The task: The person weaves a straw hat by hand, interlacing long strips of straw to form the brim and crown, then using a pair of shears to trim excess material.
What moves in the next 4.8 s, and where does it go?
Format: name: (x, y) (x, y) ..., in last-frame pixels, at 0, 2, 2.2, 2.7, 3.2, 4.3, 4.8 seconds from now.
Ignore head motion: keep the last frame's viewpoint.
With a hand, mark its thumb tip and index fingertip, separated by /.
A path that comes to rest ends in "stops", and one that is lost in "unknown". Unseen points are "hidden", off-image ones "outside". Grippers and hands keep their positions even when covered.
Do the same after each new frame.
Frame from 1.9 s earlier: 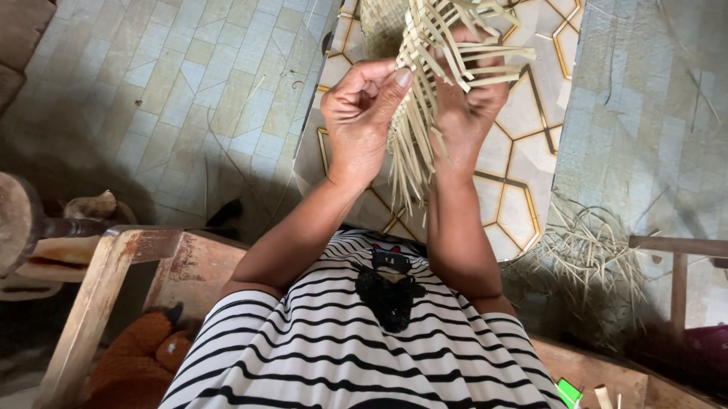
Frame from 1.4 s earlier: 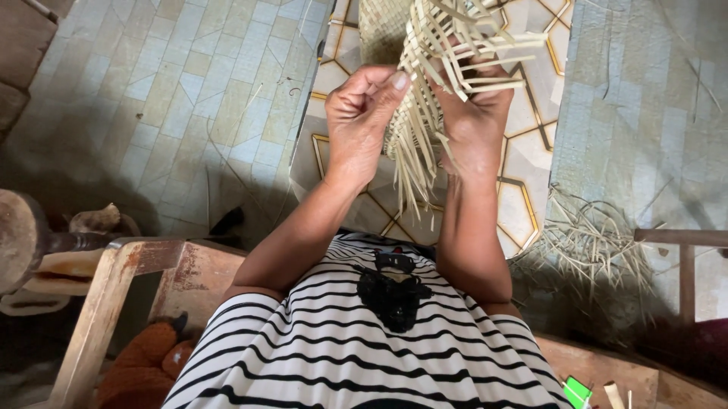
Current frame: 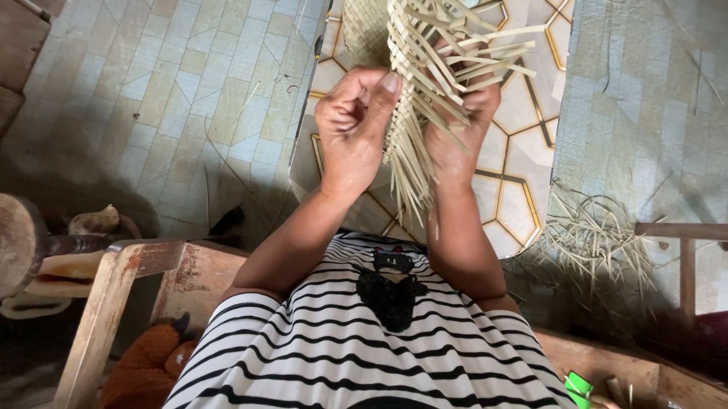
partly woven straw hat: (407, 62) (437, 42) (425, 51) (421, 55) (420, 60) (395, 62) (396, 61)
left hand: (393, 84)/(399, 95) (422, 80)/(425, 71) (409, 73)/(413, 66) (411, 82)/(408, 74) (411, 100)/(403, 88) (380, 86)/(380, 74) (386, 91)/(382, 76)
right hand: (440, 93)/(462, 101) (457, 84)/(487, 60) (439, 72)/(466, 53) (444, 75)/(465, 71) (429, 83)/(464, 59) (416, 55)/(434, 44) (401, 64)/(426, 43)

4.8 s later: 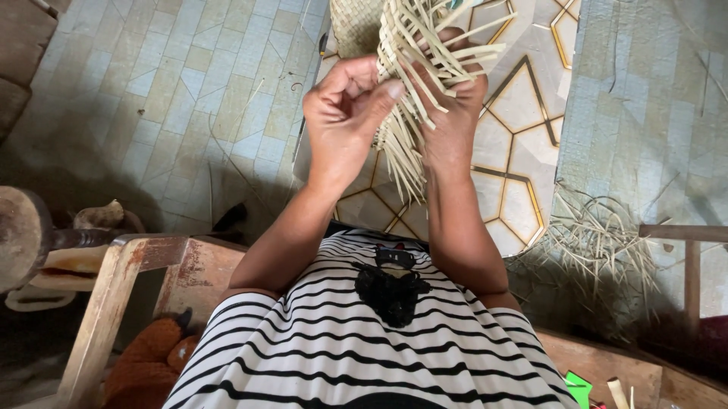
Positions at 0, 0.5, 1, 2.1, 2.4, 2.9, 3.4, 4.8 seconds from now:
partly woven straw hat: (400, 57) (397, 60) (394, 60) (393, 64) (391, 66) (389, 69) (387, 68) (395, 68)
left hand: (390, 87)/(386, 73) (391, 92)/(379, 79) (382, 90)/(375, 84) (371, 83)/(373, 78) (372, 63)/(372, 56) (371, 69)/(369, 79) (385, 101)/(373, 92) (381, 75)/(371, 67)
right hand: (405, 61)/(431, 40) (412, 65)/(439, 51) (412, 61)/(430, 49) (397, 69)/(430, 39) (399, 64)/(420, 43) (401, 64)/(422, 87) (411, 79)/(459, 47) (416, 49)/(426, 41)

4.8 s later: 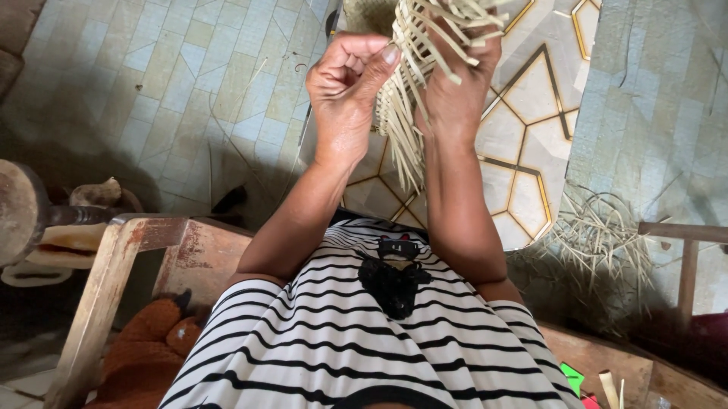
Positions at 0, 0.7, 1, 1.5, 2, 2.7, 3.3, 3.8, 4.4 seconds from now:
partly woven straw hat: (409, 51) (398, 38) (398, 34) (402, 45) (407, 52) (403, 63) (376, 80) (385, 84) (394, 52)
left hand: (396, 57)/(386, 48) (376, 35)/(380, 30) (357, 22)/(384, 25) (375, 38)/(387, 51) (398, 71)/(382, 50) (395, 70)/(381, 55) (362, 60)/(366, 45) (369, 36)/(340, 69) (373, 44)/(381, 33)
right hand: (432, 32)/(443, 23) (427, 39)/(435, 40) (418, 16)/(439, 2) (409, 44)/(432, 29) (416, 47)/(444, 21) (422, 39)/(447, 15) unknown

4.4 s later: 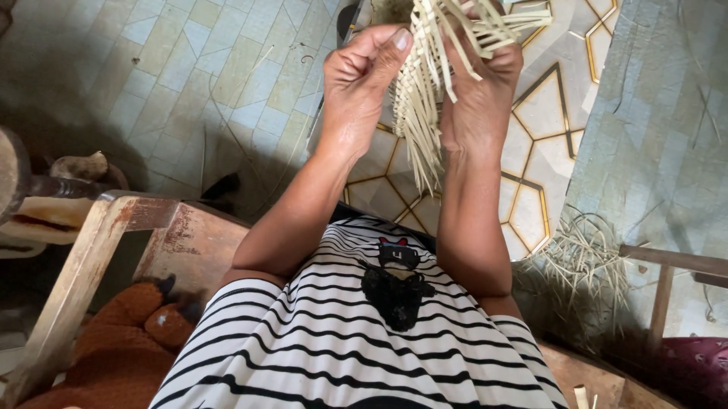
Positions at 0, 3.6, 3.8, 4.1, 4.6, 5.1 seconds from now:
partly woven straw hat: (425, 55) (424, 73) (418, 64) (415, 44) (425, 37) outside
left hand: (407, 44)/(416, 34) (418, 49)/(414, 31) (410, 40)/(408, 8) (408, 6)/(411, 8) (414, 4)/outside (419, 43)/(429, 23)
right hand: (443, 32)/(466, 18) outside outside/(497, 13) outside outside (557, 21)/outside

